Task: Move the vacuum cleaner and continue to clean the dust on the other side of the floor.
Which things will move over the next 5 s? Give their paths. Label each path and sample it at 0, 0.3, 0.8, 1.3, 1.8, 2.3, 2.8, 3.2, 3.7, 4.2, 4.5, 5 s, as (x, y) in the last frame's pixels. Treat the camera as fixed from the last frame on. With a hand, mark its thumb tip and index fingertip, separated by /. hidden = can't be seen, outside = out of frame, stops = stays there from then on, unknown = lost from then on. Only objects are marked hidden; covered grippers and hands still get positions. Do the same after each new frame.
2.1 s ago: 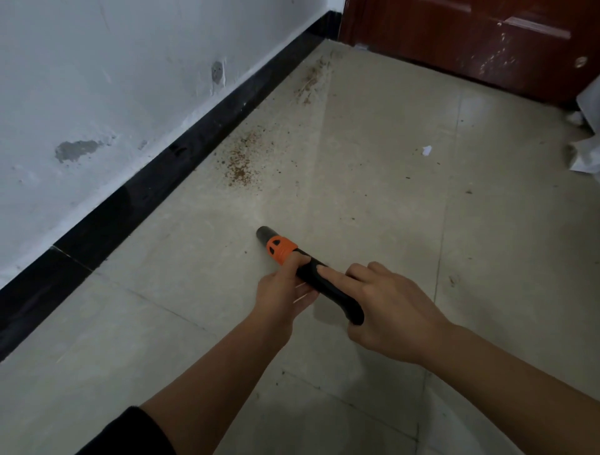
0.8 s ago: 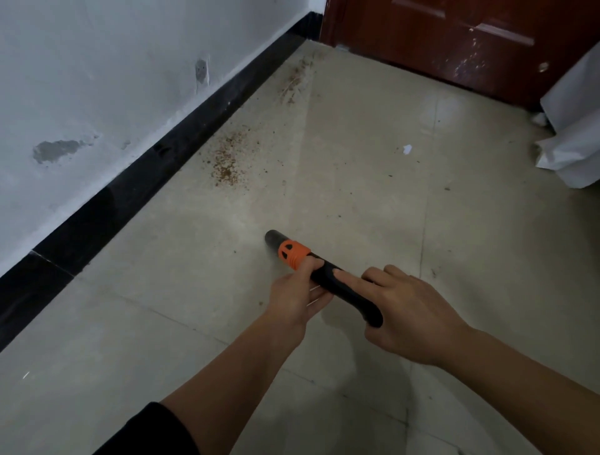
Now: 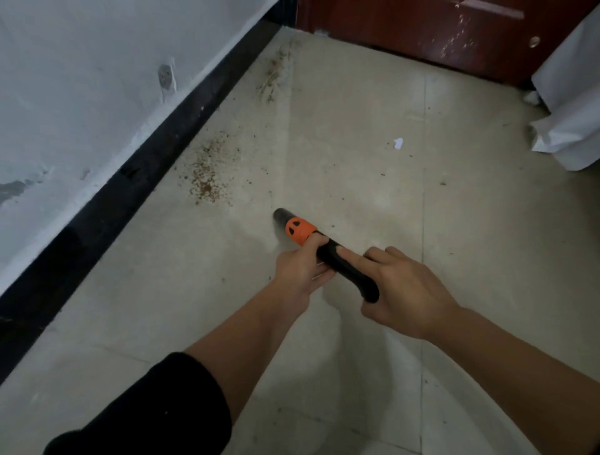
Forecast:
vacuum hose with black and orange nozzle handle: (337, 262) (324, 233) (330, 204) (332, 172) (317, 150) (329, 172) (324, 191) (320, 213) (310, 214) (286, 222) (275, 228) (289, 209)
left hand: (326, 240)/(329, 249) (315, 218)/(318, 228) (319, 189)/(322, 199) (321, 158)/(319, 170) (306, 139)/(304, 154) (316, 159)/(312, 177) (310, 178)/(309, 193) (306, 199)/(305, 212) (294, 199)/(294, 214) (271, 209)/(274, 222) (258, 215)/(262, 226) (273, 196)/(277, 210)
right hand: (363, 292)/(336, 236) (357, 251)/(320, 197) (361, 218)/(324, 170) (358, 183)/(326, 143) (344, 157)/(309, 122) (357, 185)/(322, 143) (351, 204)/(316, 161) (350, 225)/(312, 184) (337, 226)/(301, 184) (316, 235)/(275, 195) (306, 240)/(262, 198) (315, 223)/(276, 179)

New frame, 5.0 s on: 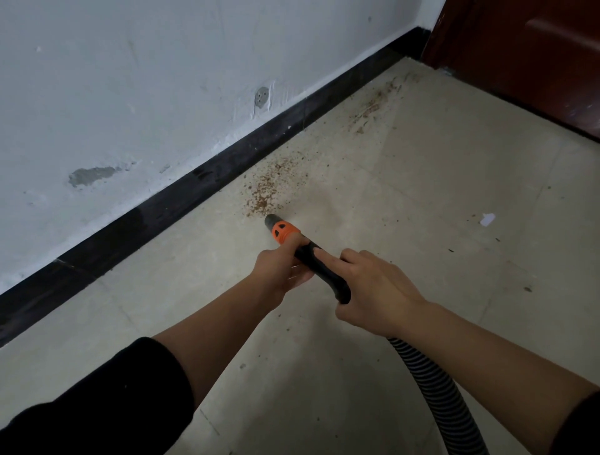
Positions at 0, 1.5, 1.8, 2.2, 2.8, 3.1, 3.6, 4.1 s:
vacuum hose with black and orange nozzle handle: (315, 264) (297, 249) (300, 243) (301, 239) (296, 238) (292, 234) (276, 245) (300, 229)
left hand: (307, 242)/(309, 255) (287, 228)/(290, 239) (291, 222)/(293, 233) (293, 218)/(294, 229) (287, 216)/(286, 228) (282, 213)/(282, 226) (264, 223)/(266, 235) (291, 206)/(293, 219)
right hand: (333, 291)/(310, 233) (311, 272)/(289, 215) (311, 267)/(293, 210) (311, 264)/(296, 206) (305, 265)/(288, 203) (303, 263)/(282, 202) (289, 271)/(261, 212) (307, 255)/(292, 194)

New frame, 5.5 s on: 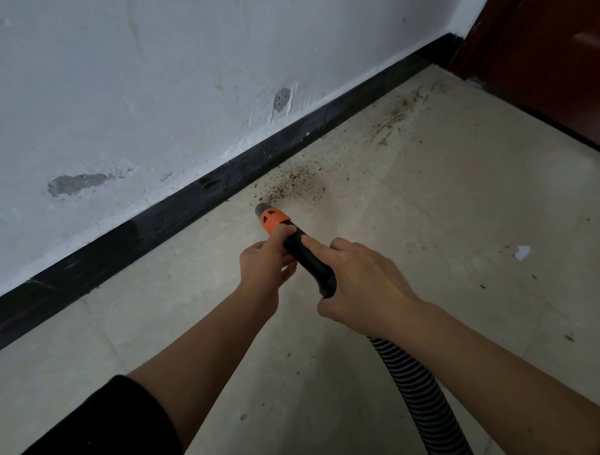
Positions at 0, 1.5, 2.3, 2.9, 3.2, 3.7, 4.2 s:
vacuum hose with black and orange nozzle handle: (306, 255) (269, 260) (263, 252) (296, 237) (317, 240) (356, 262) (384, 260)
left hand: (291, 228)/(291, 238) (255, 234)/(256, 245) (252, 228)/(251, 235) (288, 212)/(286, 220) (308, 215)/(306, 223) (347, 233)/(346, 243) (376, 231)/(373, 243)
right hand: (315, 287)/(298, 214) (281, 290)/(253, 222) (271, 282)/(255, 213) (301, 265)/(292, 201) (323, 269)/(315, 204) (365, 295)/(358, 226) (390, 295)/(388, 224)

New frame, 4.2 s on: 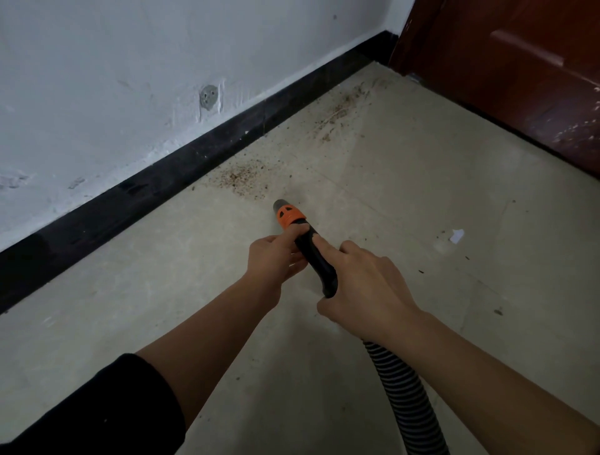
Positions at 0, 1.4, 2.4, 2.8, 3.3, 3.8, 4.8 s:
vacuum hose with black and orange nozzle handle: (313, 254) (309, 233) (292, 230) (272, 233) (304, 217) (328, 214) (277, 216)
left hand: (305, 226)/(306, 239) (301, 207)/(300, 223) (286, 205)/(285, 221) (264, 208)/(262, 222) (299, 193)/(295, 208) (322, 190)/(319, 203) (270, 191)/(268, 204)
right hand: (317, 289)/(311, 218) (313, 266)/(305, 198) (297, 266)/(287, 197) (278, 268)/(266, 198) (306, 251)/(301, 184) (327, 244)/(324, 181) (280, 249)/(271, 182)

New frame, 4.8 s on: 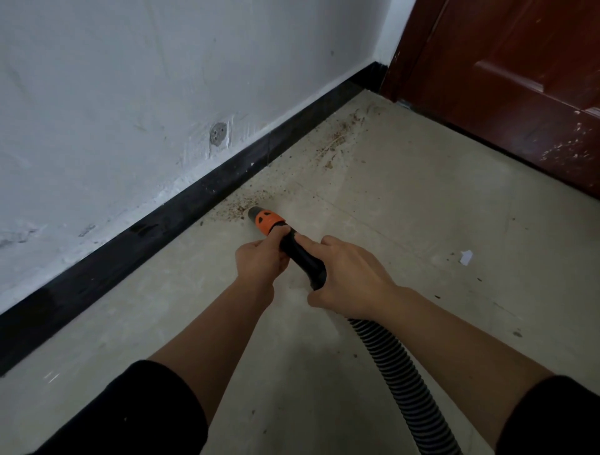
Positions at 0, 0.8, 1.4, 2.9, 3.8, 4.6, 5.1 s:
vacuum hose with black and orange nozzle handle: (298, 253) (264, 262) (241, 262) (309, 221) (264, 233) (293, 213) (306, 202)
left hand: (288, 228)/(286, 240) (253, 236)/(252, 252) (232, 236)/(231, 251) (300, 197)/(298, 211) (252, 209)/(251, 224) (283, 189)/(283, 202) (296, 180)/(295, 193)
right hand: (305, 289)/(292, 220) (273, 297)/(255, 226) (250, 298)/(235, 227) (314, 252)/(303, 191) (272, 265)/(254, 201) (300, 241)/(287, 183) (310, 229)/(301, 173)

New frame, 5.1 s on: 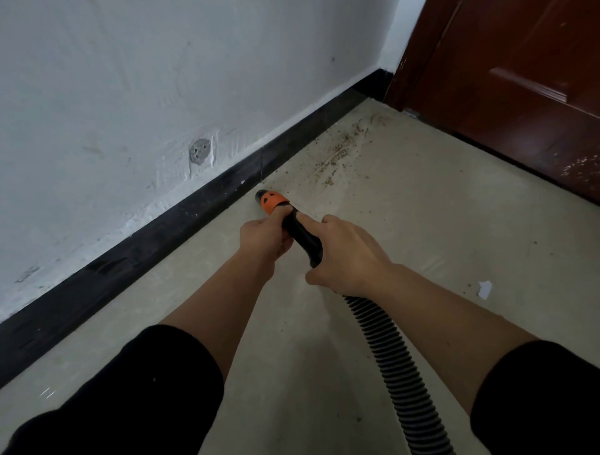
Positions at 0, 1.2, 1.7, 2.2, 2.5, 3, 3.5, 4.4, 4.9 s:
vacuum hose with black and orange nozzle handle: (300, 233) (393, 298) (427, 287) (449, 269) (453, 264) (424, 238) (416, 198) (410, 204) (416, 232)
left hand: (289, 205)/(288, 220) (382, 268)/(383, 282) (415, 259)/(416, 271) (442, 243)/(435, 254) (441, 242)/(430, 254) (410, 217)/(411, 229) (406, 181)/(405, 192) (398, 187)/(397, 198) (403, 214)/(401, 225)
right hand: (305, 266)/(294, 199) (409, 340)/(396, 263) (443, 325)/(432, 254) (463, 300)/(461, 234) (474, 296)/(466, 229) (437, 271)/(426, 204) (430, 227)/(415, 169) (431, 232)/(409, 181) (443, 264)/(417, 209)

